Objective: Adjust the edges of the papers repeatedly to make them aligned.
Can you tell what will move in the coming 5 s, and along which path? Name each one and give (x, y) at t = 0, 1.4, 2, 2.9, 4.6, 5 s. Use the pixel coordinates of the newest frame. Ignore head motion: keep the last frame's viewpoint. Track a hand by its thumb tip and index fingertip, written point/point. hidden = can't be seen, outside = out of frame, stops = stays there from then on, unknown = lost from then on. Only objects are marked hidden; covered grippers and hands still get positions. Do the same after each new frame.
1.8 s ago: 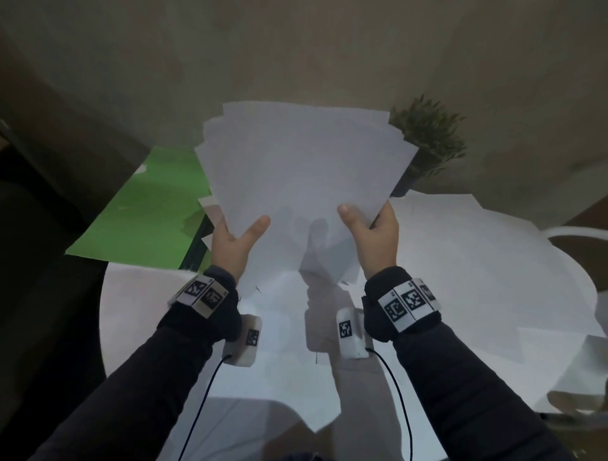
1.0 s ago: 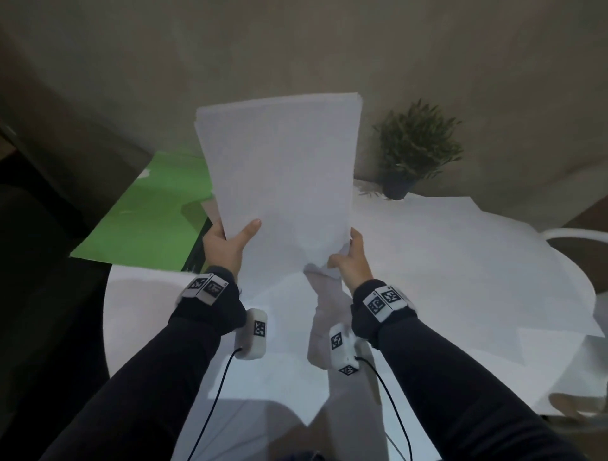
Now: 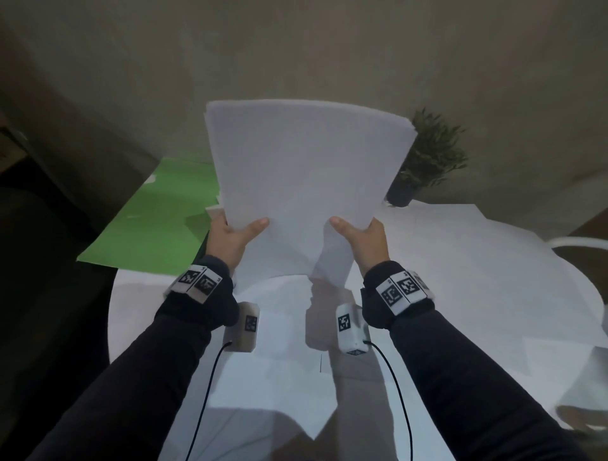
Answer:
stack of white papers: (302, 190) (267, 300) (279, 298) (285, 300) (347, 296) (346, 293)
white paper sheets: (399, 266) (399, 266) (380, 285) (384, 161) hidden hidden
left hand: (267, 221)/(256, 208) (234, 301)/(232, 304) (249, 294)/(244, 295) (255, 293)/(256, 293) (315, 290)/(313, 275) (315, 289)/(312, 276)
right hand: (331, 220)/(338, 213) (328, 308)/(352, 285) (381, 301)/(420, 290) (421, 168)/(418, 162) (438, 324)/(461, 298) (468, 289)/(514, 291)

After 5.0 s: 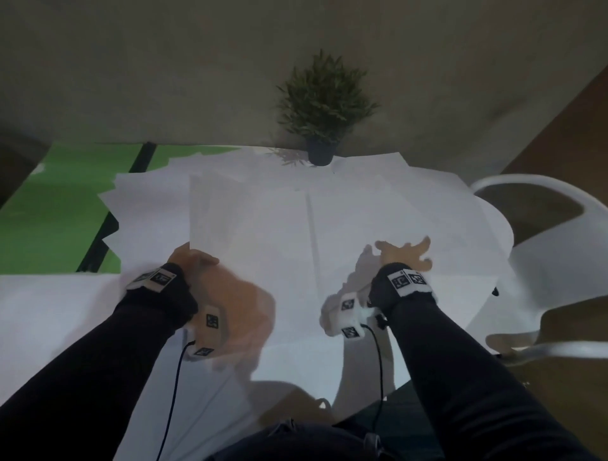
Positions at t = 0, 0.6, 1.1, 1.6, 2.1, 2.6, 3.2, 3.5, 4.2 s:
white paper sheets: (371, 238) (352, 218) (355, 215) (310, 133) (272, 245) hidden hidden hidden hidden
white paper sheets: hidden hidden hidden hidden (379, 212) (379, 212) (373, 219) stops
left hand: (217, 265)/(215, 253) (218, 264)/(217, 259) (218, 267)/(217, 259) (215, 272)/(211, 267) (210, 263)/(216, 261) stops
right hand: (378, 242)/(423, 238) (365, 227)/(413, 243) (359, 220)/(404, 205) (335, 93)/(334, 68) (305, 241)/(322, 235) (302, 229)/(303, 230) (375, 248)/(398, 249) (383, 254)/(424, 253) (400, 244)/(444, 234)

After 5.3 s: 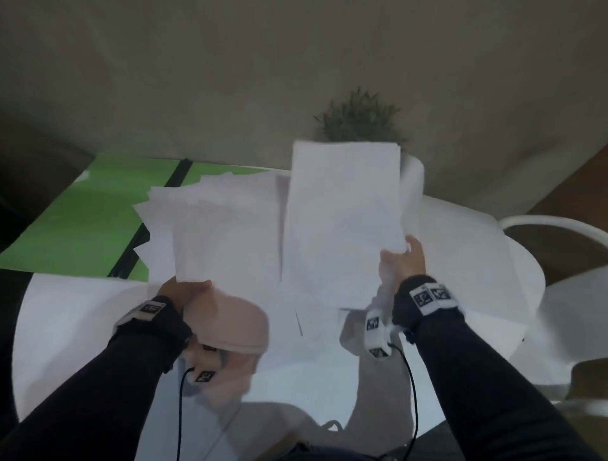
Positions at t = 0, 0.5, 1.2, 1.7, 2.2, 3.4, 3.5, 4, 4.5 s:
stack of white papers: (237, 266) (240, 266) (245, 270) (244, 268) (221, 268) (242, 271) (246, 271) (251, 273) (255, 276)
white paper sheets: (344, 223) (352, 248) (345, 258) (341, 227) (335, 155) (286, 259) (285, 264) (293, 256) (295, 250)
left hand: (212, 286)/(208, 285) (215, 285)/(210, 283) (221, 285)/(213, 281) (222, 286)/(218, 284) (223, 288)/(216, 291) (212, 271)/(205, 286) (214, 275)/(208, 286) (215, 274)/(206, 285) (222, 281)/(208, 285)
right hand: (382, 256)/(403, 239) (389, 279)/(442, 262) (387, 272)/(453, 258) (376, 199)/(442, 184) (373, 106)/(358, 112) (298, 293)/(307, 295) (296, 278)/(307, 292) (326, 276)/(322, 272) (322, 237)/(317, 233)

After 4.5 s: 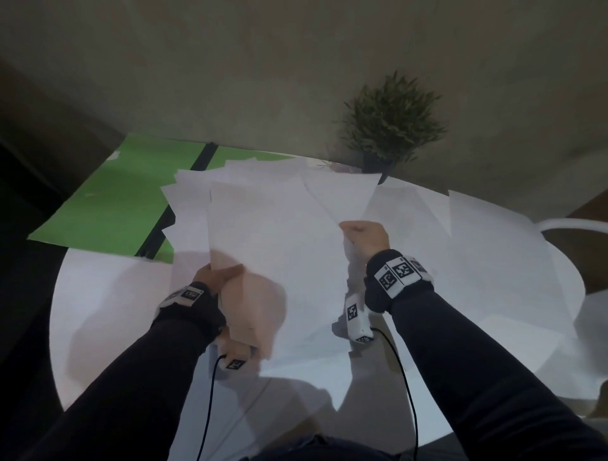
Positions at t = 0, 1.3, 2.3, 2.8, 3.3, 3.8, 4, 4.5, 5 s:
stack of white papers: (275, 264) (264, 270) (277, 272) stops
white paper sheets: (318, 242) (305, 202) hidden hidden hidden hidden hidden hidden hidden
white paper sheet: hidden hidden (374, 240) (341, 123) (280, 268) hidden hidden hidden hidden
white paper sheet: hidden hidden hidden hidden (349, 223) (344, 227) (344, 227) (332, 136) (283, 267)
left hand: (243, 267)/(228, 270) (235, 272)/(225, 274) (247, 271)/(232, 271) (246, 272)/(231, 271) (214, 232)/(233, 266) (243, 275)/(234, 272) (244, 275)/(236, 271) (245, 275)/(236, 272) (233, 248)/(240, 268)
right hand: (346, 230)/(340, 226) (359, 197)/(352, 169) (362, 254)/(391, 235) (362, 122)/(360, 109) (320, 258)/(320, 251) (344, 243)/(380, 226) (355, 234)/(377, 230) (358, 123)/(360, 103) (326, 273)/(331, 257)

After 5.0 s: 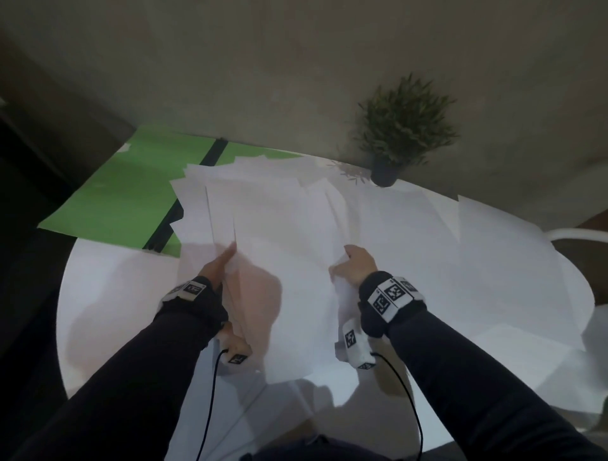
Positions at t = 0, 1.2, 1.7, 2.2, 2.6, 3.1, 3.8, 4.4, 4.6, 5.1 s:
stack of white papers: (283, 271) (290, 269) (290, 275) (288, 266) (308, 193) (318, 140) (313, 142) (316, 155) (312, 157) (310, 165)
white paper sheet: (399, 247) (397, 125) (308, 275) hidden hidden hidden hidden hidden hidden hidden
left hand: (240, 245)/(246, 265) (247, 277)/(248, 268) (242, 245)/(248, 269) (253, 272)/(248, 264) (269, 223)/(267, 203) (281, 177)/(266, 161) (278, 155)/(219, 127) (280, 128)/(236, 104) (279, 132)/(233, 110) (259, 124)/(240, 112)
right hand: (332, 274)/(338, 258) (397, 122)/(399, 116) (347, 255)/(359, 249) (337, 268)/(347, 268) (353, 213)/(355, 204) (361, 183)/(373, 173) (357, 155)/(399, 131) (418, 42)/(429, 67) (410, 50)/(419, 69) (396, 70)/(418, 60)

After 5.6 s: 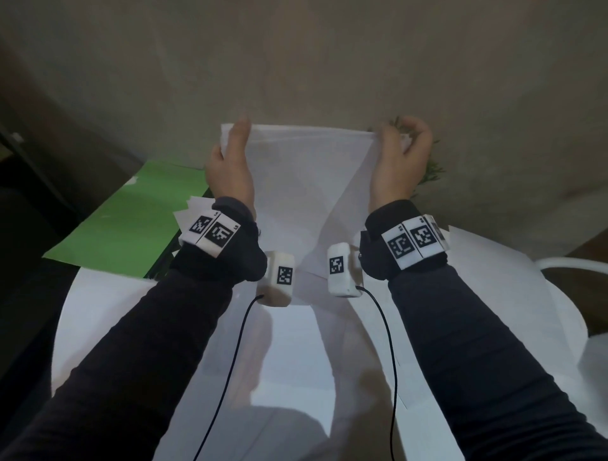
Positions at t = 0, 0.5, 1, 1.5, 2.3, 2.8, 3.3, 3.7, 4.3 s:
stack of white papers: (311, 202) (310, 205) (309, 199) (314, 197) (326, 208) (325, 207) (335, 206) (331, 245) (311, 277)
white paper sheet: (508, 285) (508, 285) (508, 285) (508, 285) (508, 285) (508, 285) (508, 285) (508, 285) (478, 298)
left hand: (247, 119)/(246, 127) (237, 137)/(239, 147) (214, 151)/(248, 148) (278, 219)/(267, 201) (291, 245)/(275, 224) (288, 233)/(277, 220) (289, 251)/(281, 236) (297, 262)/(294, 244) (281, 288)/(274, 280)
right hand: (382, 124)/(396, 120) (383, 122)/(387, 127) (355, 165)/(365, 161) (366, 156)/(379, 156) (345, 245)/(367, 227) (349, 234)/(359, 226) (356, 252)/(360, 248) (370, 257)/(376, 252) (401, 305)/(419, 312)

